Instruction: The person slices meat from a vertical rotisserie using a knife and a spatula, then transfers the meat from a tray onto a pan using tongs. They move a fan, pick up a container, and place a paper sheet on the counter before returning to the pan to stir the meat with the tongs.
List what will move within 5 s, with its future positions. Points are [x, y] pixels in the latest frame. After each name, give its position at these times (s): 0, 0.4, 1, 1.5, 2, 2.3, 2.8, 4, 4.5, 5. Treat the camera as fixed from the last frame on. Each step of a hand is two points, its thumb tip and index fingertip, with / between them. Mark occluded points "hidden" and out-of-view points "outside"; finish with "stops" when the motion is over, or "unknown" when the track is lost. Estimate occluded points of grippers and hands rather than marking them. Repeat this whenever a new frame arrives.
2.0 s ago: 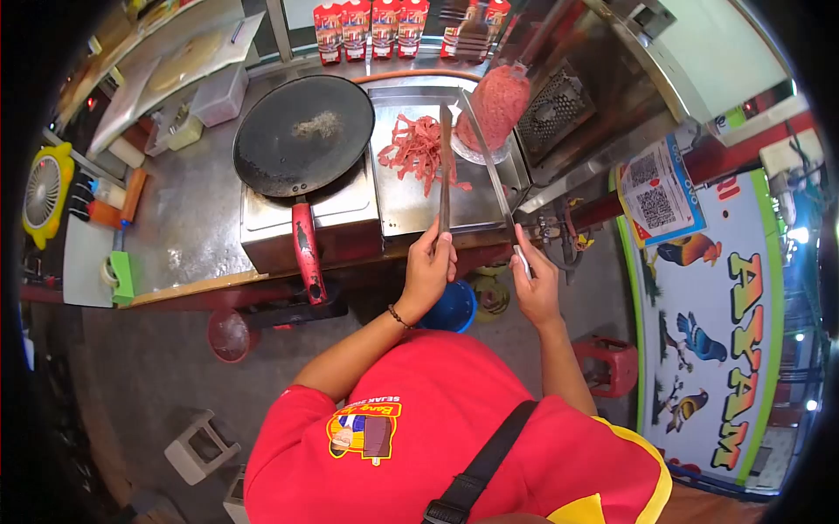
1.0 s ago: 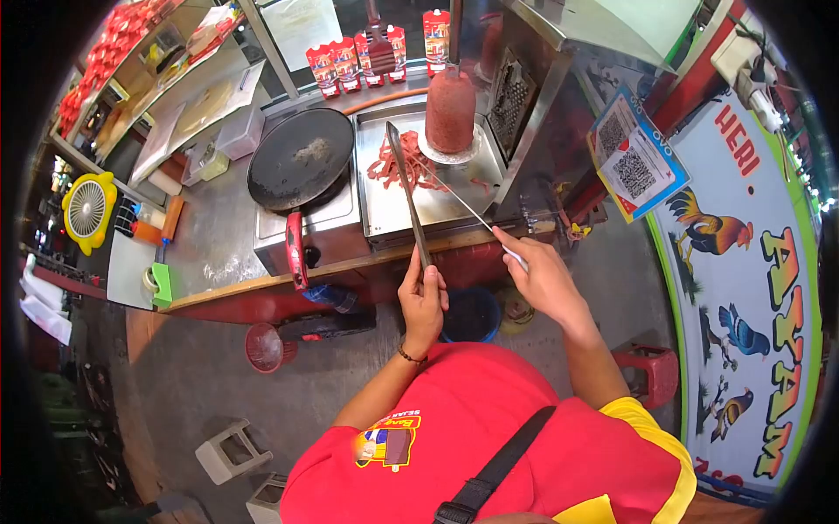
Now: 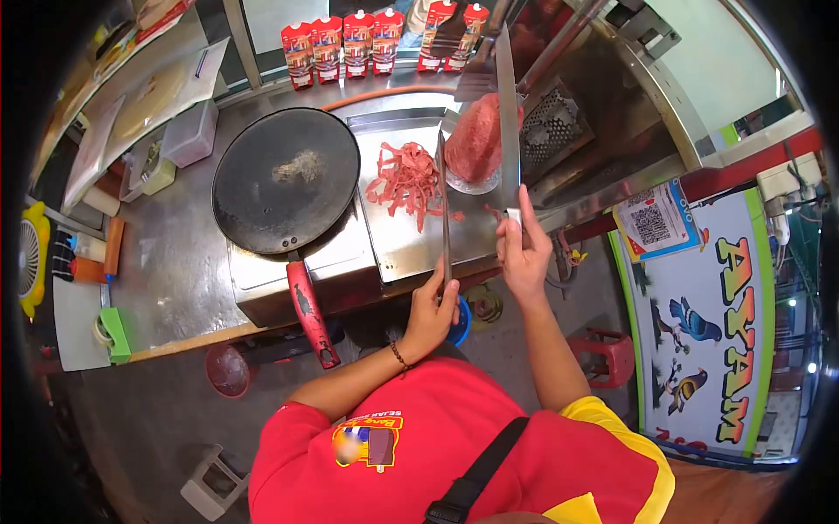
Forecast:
long knife with white handle: [510, 138] [494, 127] [491, 137] [488, 147] [472, 138] [481, 183] [474, 191] [491, 148] [485, 161] [476, 166]
left hand: [456, 282]/[447, 252] [451, 270]/[442, 241] [447, 272]/[439, 242] [449, 268]/[441, 238] [454, 257]/[447, 227] [458, 245]/[452, 216] [463, 239]/[458, 211] [458, 275]/[445, 245] [457, 260]/[447, 231] [456, 250]/[451, 220]
right hand: [511, 220]/[520, 185] [495, 203]/[507, 170] [490, 208]/[502, 176] [486, 214]/[499, 181] [481, 213]/[487, 180] [488, 255]/[493, 226] [494, 263]/[495, 233] [494, 219]/[505, 185] [492, 237]/[499, 206] [486, 238]/[493, 208]

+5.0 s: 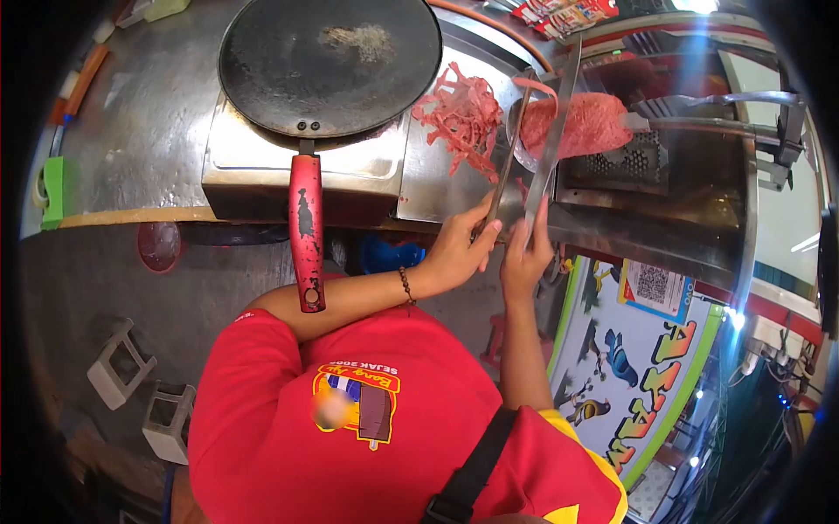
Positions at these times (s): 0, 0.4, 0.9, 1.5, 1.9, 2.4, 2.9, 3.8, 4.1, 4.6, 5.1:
long knife with white handle: [552, 147] [535, 166] [521, 165] [625, 124] [621, 130] [605, 128] [569, 128] [528, 163] [523, 158] [600, 152] [588, 144]
long spatula with wooden handle: [509, 157] [511, 145] [505, 168] [495, 168] [496, 166] [500, 164] [510, 152] [516, 138] [512, 156] [516, 149] [474, 175]
left hand: [499, 223]/[503, 186] [501, 211]/[506, 176] [503, 201]/[513, 181] [467, 248]/[474, 210] [473, 247]/[475, 208] [479, 243]/[483, 203] [497, 222]/[503, 185] [509, 199]/[519, 172] [508, 200]/[521, 188] [505, 209]/[515, 180] [454, 240]/[461, 212]
right hand: [523, 220]/[544, 195] [513, 239]/[531, 212] [506, 236]/[521, 207] [578, 178]/[608, 158] [572, 185]/[603, 165] [567, 177]/[596, 157] [533, 197]/[556, 174] [505, 241]/[522, 215] [511, 237]/[525, 208] [553, 226]/[581, 200] [553, 206]/[577, 186]

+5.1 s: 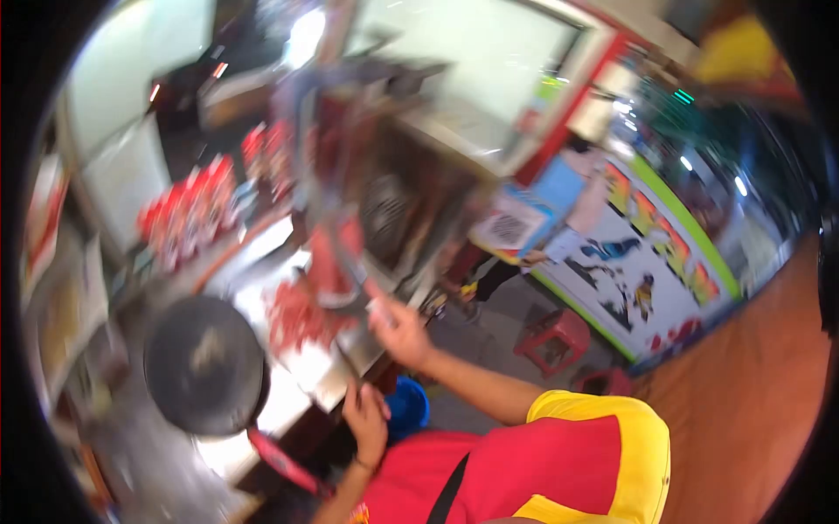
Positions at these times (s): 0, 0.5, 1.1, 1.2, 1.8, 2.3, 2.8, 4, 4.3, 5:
long knife with white handle: [343, 255] [335, 274] [339, 224] [339, 228] [352, 267] [335, 259] [330, 264] [342, 312] [323, 320] [350, 335]
long spatula with wooden handle: [334, 341] [332, 321] [329, 322] [331, 324] [327, 321] [328, 322] [320, 309] [324, 320] [324, 349] [330, 368]
left hand: [367, 383]/[356, 363] [367, 369]/[354, 348] [368, 377]/[350, 355] [369, 377]/[350, 354] [362, 368]/[343, 346] [362, 359]/[344, 336] [359, 347]/[344, 325] [346, 340]/[347, 325] [347, 372]/[326, 355] [393, 497]/[380, 500]
right hand: [374, 310]/[370, 281] [377, 331]/[369, 298] [363, 296]/[364, 260] [357, 291]/[361, 256] [377, 326]/[374, 294] [366, 316]/[360, 286] [371, 319]/[362, 293] [390, 346]/[375, 323] [380, 346]/[363, 322] [490, 413]/[487, 409]

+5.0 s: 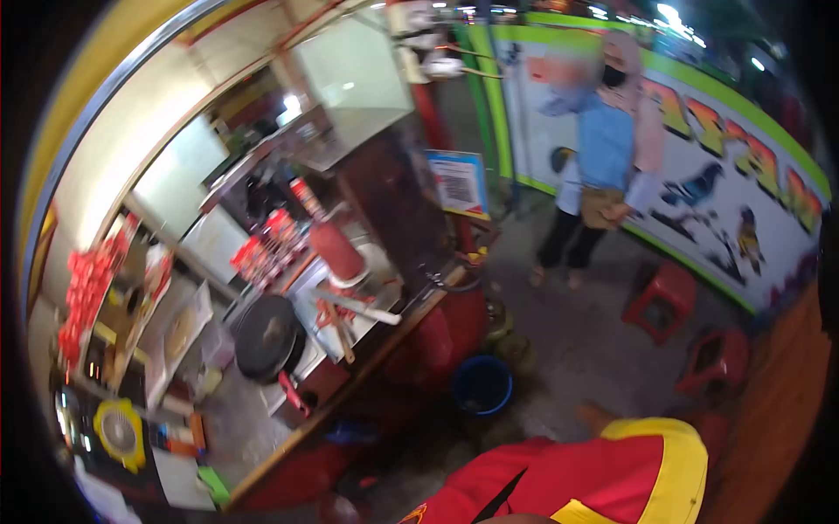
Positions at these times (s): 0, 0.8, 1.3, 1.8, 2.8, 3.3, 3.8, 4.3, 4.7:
board with printed paper sheets: [157, 380] [157, 380] [157, 380] [157, 380] [157, 380] [157, 380] [157, 380] [155, 372] [211, 410]
left hand: [435, 472]/[426, 474] outside outside outside [131, 456]/[136, 450] [133, 457]/[137, 452] [132, 459]/[145, 453] [122, 484]/[132, 461] outside/[131, 509]
right hand: [556, 395]/[556, 390] [481, 402]/[483, 396] [370, 498]/[375, 494] [144, 403]/[146, 399] unknown

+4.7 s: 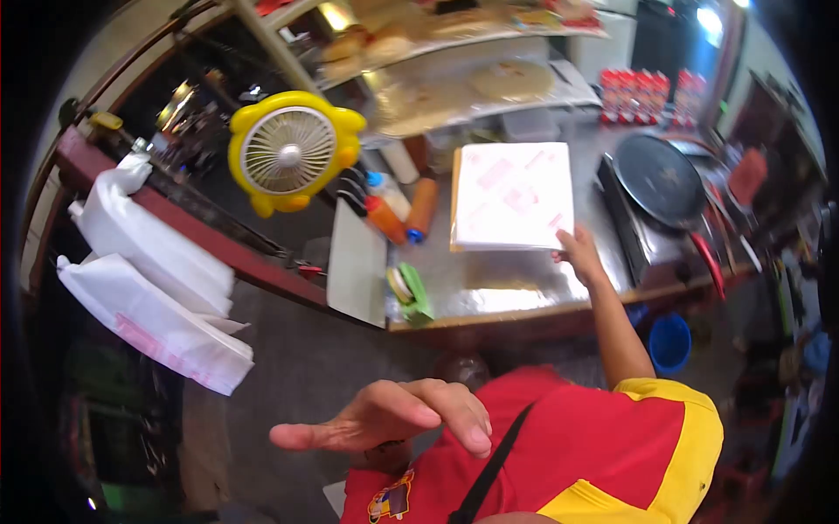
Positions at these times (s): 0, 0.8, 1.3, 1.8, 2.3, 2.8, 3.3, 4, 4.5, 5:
black pan with red handle: [659, 179] [659, 179] [659, 179] [659, 179] [659, 179] [659, 179] [659, 179] [654, 141] [668, 177] [656, 184]
board with printed paper sheets: [513, 196] [530, 245] stops
red wooden drawer: hidden [637, 357] [731, 327] [618, 339] hidden hidden hidden hidden hidden [646, 312]
small lighter: hidden hidden hidden hidden [706, 337] [743, 294] [747, 235] [686, 187] [685, 228] [679, 272]
black stove knob: hidden [682, 274] [682, 274] [678, 279] [675, 284] [671, 289] [680, 289] [680, 279] [680, 272] [680, 272]
right hand: [557, 225]/[551, 220] [620, 333]/[623, 318] [636, 383]/[630, 362] [644, 337]/[641, 331] [707, 335]/[706, 331] [747, 285]/[743, 299] [748, 229]/[749, 246] [683, 190]/[690, 184] [656, 329]/[648, 320] [633, 337]/[623, 327]

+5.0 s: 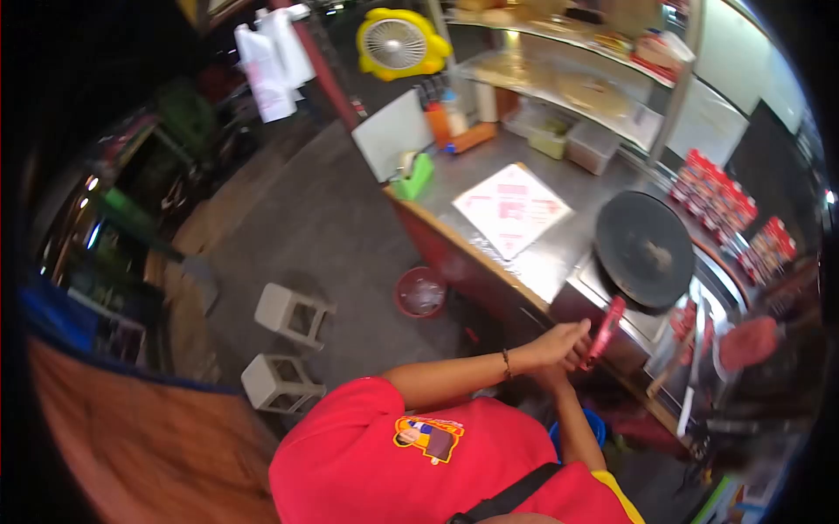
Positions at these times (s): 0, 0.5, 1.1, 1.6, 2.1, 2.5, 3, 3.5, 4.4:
small lighter: [599, 334] [562, 359] hidden hidden hidden hidden hidden hidden hidden
slotted metal tongs: hidden hidden hidden [530, 108] [545, 112] [544, 193] [538, 274] [540, 253] [549, 264]
left hand: [585, 318]/[588, 339] [486, 343]/[486, 355] [536, 313]/[541, 316] [394, 294]/[391, 294] [390, 258]/[389, 266] [508, 176]/[514, 177] [616, 172]/[612, 147] [587, 187]/[593, 164] [584, 185]/[589, 164]
right hand: [530, 360]/[532, 346] [584, 347]/[552, 346] [571, 349]/[563, 347] [520, 158]/[534, 150] [551, 124]/[566, 128] [539, 210]/[559, 210] [520, 302]/[533, 310] [527, 292]/[545, 294] [537, 306]/[558, 301]

